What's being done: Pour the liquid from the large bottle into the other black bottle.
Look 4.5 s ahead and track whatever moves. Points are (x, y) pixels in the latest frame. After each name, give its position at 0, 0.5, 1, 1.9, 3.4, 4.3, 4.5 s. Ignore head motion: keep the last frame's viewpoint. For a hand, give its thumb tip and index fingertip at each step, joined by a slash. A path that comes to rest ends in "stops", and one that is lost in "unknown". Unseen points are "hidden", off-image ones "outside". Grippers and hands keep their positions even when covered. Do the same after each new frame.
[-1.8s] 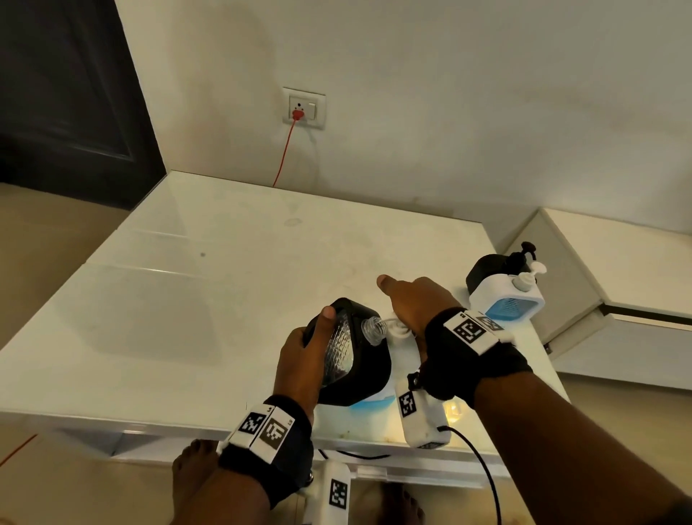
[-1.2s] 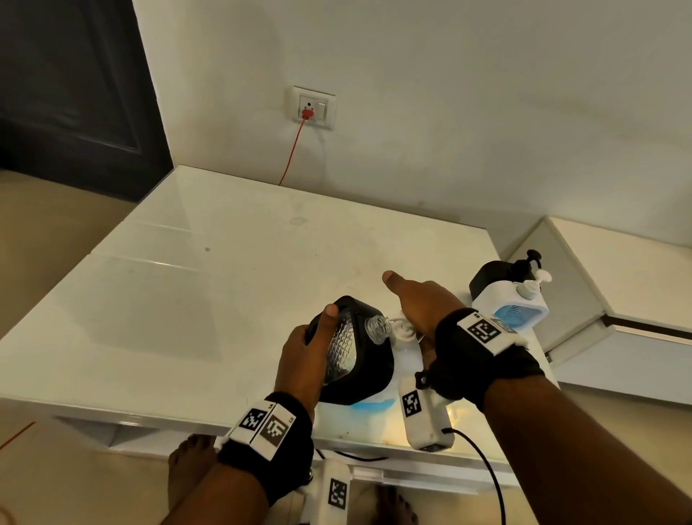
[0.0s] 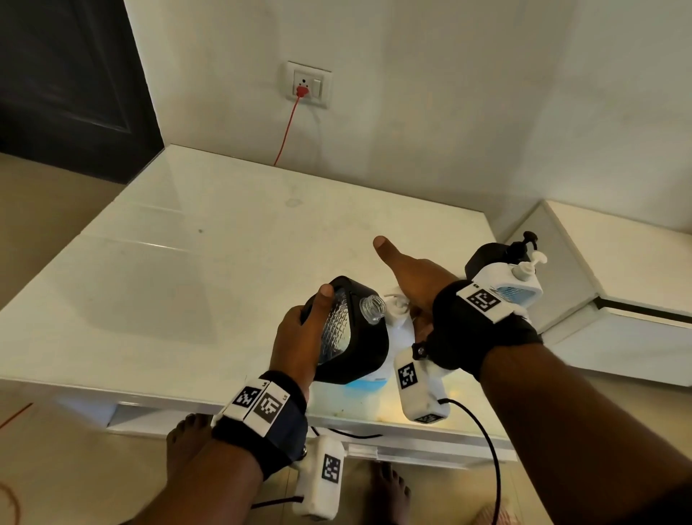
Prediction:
right hand: (380, 235)/(397, 299) (375, 243)/(396, 296) (381, 250)/(395, 294) (376, 235)/(398, 296) (377, 244)/(395, 293) (381, 252)/(396, 294) (376, 234)/(397, 303)

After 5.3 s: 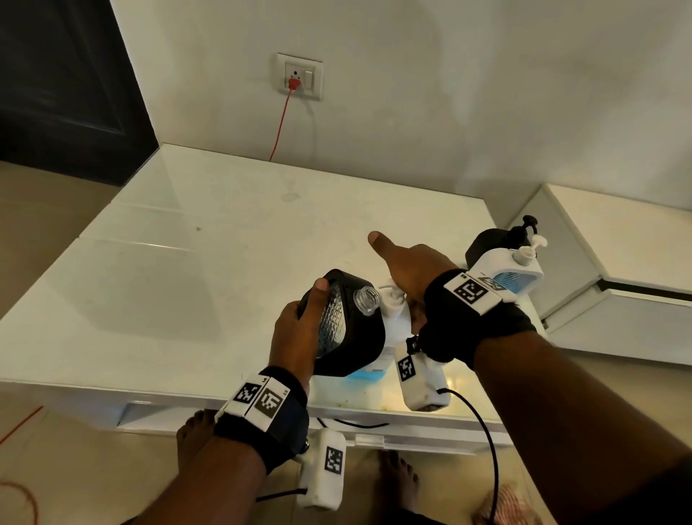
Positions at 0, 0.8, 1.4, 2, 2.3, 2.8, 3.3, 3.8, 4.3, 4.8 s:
right hand: (372, 229)/(393, 283) (378, 243)/(394, 282) (373, 239)/(392, 286) (371, 235)/(393, 287) (375, 242)/(396, 281) (382, 246)/(400, 278) (375, 239)/(396, 281) (371, 232)/(393, 284) (370, 231)/(393, 286) (379, 245)/(398, 276)

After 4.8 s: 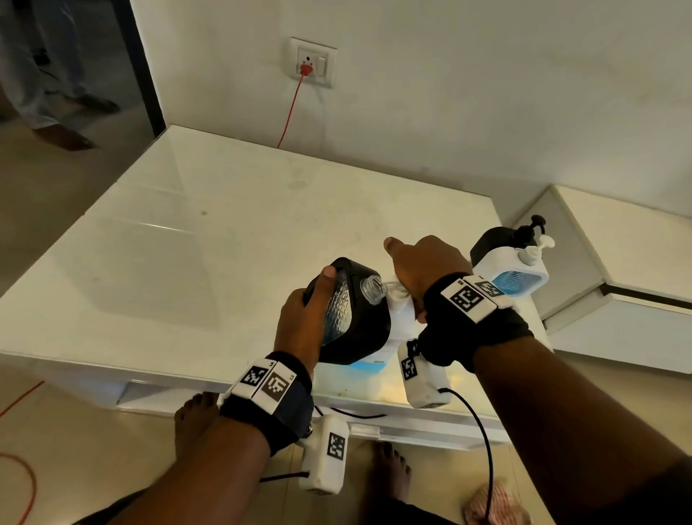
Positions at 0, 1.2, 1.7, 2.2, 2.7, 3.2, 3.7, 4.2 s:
right hand: (388, 236)/(404, 269) (389, 237)/(406, 266) (388, 226)/(402, 271) (385, 219)/(400, 277) (390, 236)/(406, 263) (403, 245)/(409, 268) stops

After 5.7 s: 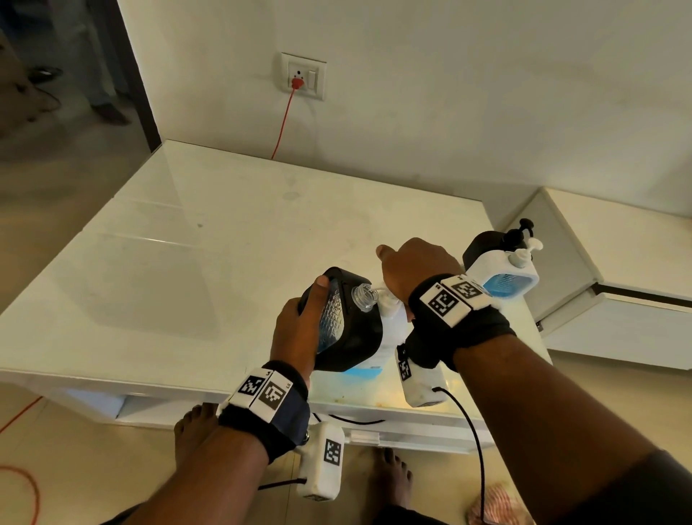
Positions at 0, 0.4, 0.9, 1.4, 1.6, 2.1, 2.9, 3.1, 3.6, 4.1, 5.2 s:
right hand: (383, 245)/(399, 274) (376, 211)/(393, 278) (365, 230)/(392, 274) (366, 225)/(392, 278) (368, 234)/(393, 272) (364, 227)/(390, 277) (371, 238)/(396, 274) (370, 239)/(396, 272) (373, 239)/(398, 274) (365, 230)/(394, 279) (363, 226)/(392, 276)

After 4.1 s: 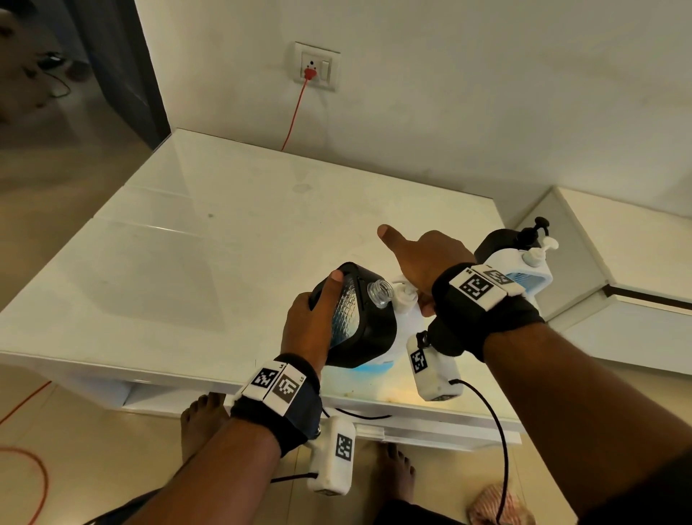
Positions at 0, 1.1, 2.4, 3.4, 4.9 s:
right hand: (381, 224)/(408, 274) (379, 220)/(407, 272) (383, 227)/(410, 271) (386, 227)/(405, 273) (392, 233)/(411, 269)

